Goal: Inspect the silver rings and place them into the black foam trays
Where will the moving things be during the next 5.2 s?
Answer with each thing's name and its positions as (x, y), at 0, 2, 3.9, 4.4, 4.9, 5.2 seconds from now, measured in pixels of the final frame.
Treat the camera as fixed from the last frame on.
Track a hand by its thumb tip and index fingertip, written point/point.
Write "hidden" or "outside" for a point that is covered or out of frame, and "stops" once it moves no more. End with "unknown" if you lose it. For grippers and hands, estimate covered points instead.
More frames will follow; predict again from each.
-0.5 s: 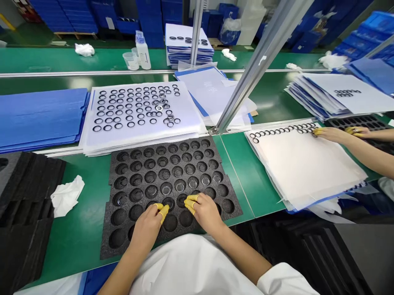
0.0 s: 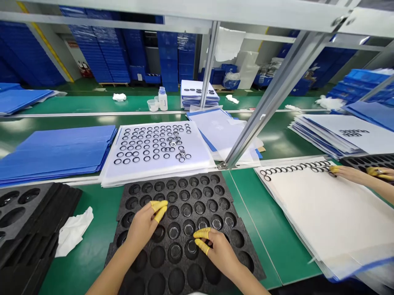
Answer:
stack of silver rings: hidden (176, 148) (173, 143) (181, 160) (199, 197) (200, 219)
left hand: (161, 209)/(167, 204) (177, 148)/(174, 144) (175, 142)/(172, 138) unknown
right hand: (196, 239)/(191, 239) (198, 222)/(193, 219) unknown

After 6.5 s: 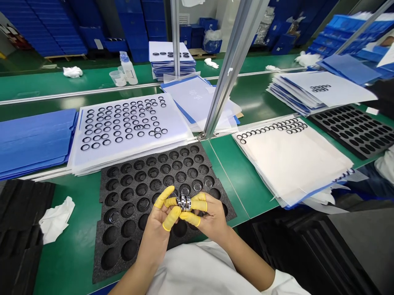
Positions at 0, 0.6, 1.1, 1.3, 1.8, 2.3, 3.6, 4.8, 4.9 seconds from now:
stack of silver rings: (184, 202) (183, 204) (186, 205) (185, 208) (185, 212) (188, 217) (182, 223) (180, 225) (180, 226)
left hand: (179, 206)/(173, 191) (181, 213)/(178, 195) (182, 219)/(182, 199) (179, 220)/(183, 199) (177, 224)/(180, 201) (177, 230)/(185, 209) (175, 236)/(174, 210) (175, 235)/(178, 212) (176, 235)/(179, 213)
right hand: (179, 216)/(178, 205) (183, 216)/(178, 208) (186, 216)/(177, 220) (181, 217)/(181, 228) (179, 223)/(174, 230) (179, 230)/(184, 245) (182, 235)/(183, 250) (177, 237)/(178, 254) (176, 240)/(176, 255)

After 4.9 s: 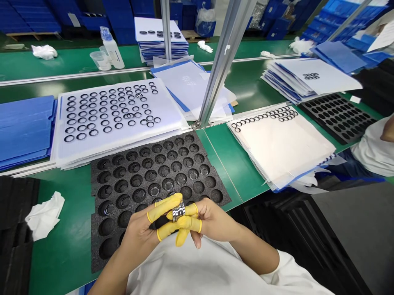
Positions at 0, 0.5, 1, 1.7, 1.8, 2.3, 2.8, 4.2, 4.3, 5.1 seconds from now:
stack of silver rings: (179, 211) (181, 209) (177, 210) (177, 214) (176, 214) (178, 212) (180, 214) (179, 215) (180, 214) (186, 202)
left hand: (175, 221)/(177, 199) (173, 218)/(181, 204) (176, 221)/(175, 199) (174, 221)/(176, 204) (175, 221)/(177, 203) (176, 222)/(178, 202) (174, 223)/(181, 204) (177, 227)/(175, 198) (180, 229)/(178, 196) (175, 220)/(177, 192)
right hand: (176, 224)/(176, 238) (179, 215)/(182, 233) (176, 220)/(175, 236) (176, 219)/(178, 241) (175, 220)/(178, 241) (173, 221)/(171, 235) (175, 224)/(178, 242) (180, 233)/(175, 234) (180, 234)/(176, 235) (185, 214)/(170, 231)

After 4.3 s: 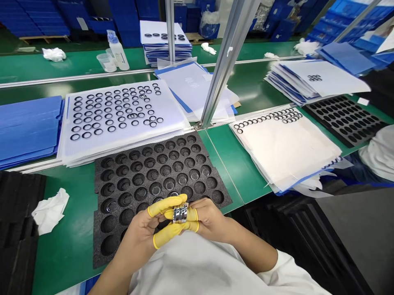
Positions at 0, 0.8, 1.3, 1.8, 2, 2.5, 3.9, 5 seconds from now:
stack of silver rings: (180, 213) (187, 201) (185, 202) (183, 208) (183, 211) (187, 206) (187, 202) (186, 203)
left hand: (181, 228)/(179, 196) (175, 218)/(179, 191) (175, 218)/(178, 191) (184, 220)/(187, 197) (185, 222)/(185, 197) (185, 215)/(192, 192) (182, 211)/(186, 185) (188, 207)/(179, 182)
right hand: (180, 232)/(177, 234) (186, 213)/(170, 229) (186, 213)/(165, 219) (182, 223)/(179, 231) (181, 230)/(177, 230) (183, 221)/(166, 231) (187, 219)/(182, 220) (191, 222)/(180, 223)

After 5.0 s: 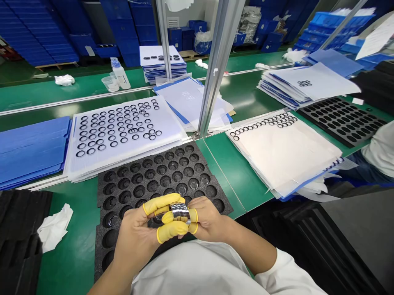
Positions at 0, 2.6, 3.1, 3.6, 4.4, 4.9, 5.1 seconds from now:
stack of silver rings: (180, 213) hidden hidden hidden (186, 199) (183, 205) (182, 205)
single silver ring: hidden (250, 139) (248, 140) (241, 136) stops
right hand: (184, 231)/(176, 234) (243, 145)/(247, 143) (243, 146)/(246, 144) (218, 155)/(215, 164) (182, 208)/(177, 223) (183, 224)/(175, 226) (187, 218)/(177, 230)

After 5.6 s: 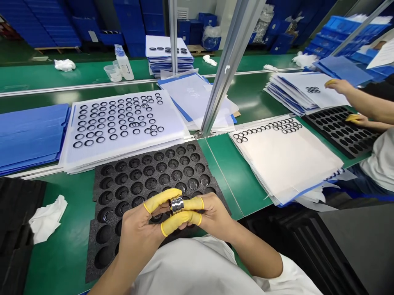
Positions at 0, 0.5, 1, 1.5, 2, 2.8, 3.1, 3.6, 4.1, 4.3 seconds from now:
stack of silver rings: (177, 204) (177, 206) (183, 213) (182, 203) (181, 202) (180, 206) (179, 208) (179, 212) (180, 218) (182, 214)
left hand: (177, 212)/(172, 189) (174, 212)/(174, 191) (179, 216)/(185, 198) (178, 225)/(178, 192) (175, 220)/(178, 200) (179, 224)/(178, 198) (181, 219)/(180, 190) (178, 221)/(174, 188) (179, 225)/(183, 202) (176, 228)/(179, 197)
right hand: (181, 215)/(171, 216) (190, 231)/(167, 223) (184, 218)/(176, 234) (183, 215)/(171, 225) (181, 211)/(166, 225) (180, 221)/(179, 238) (177, 225)/(175, 233) (184, 227)/(170, 239) (177, 236)/(173, 244) (178, 234)/(173, 239)

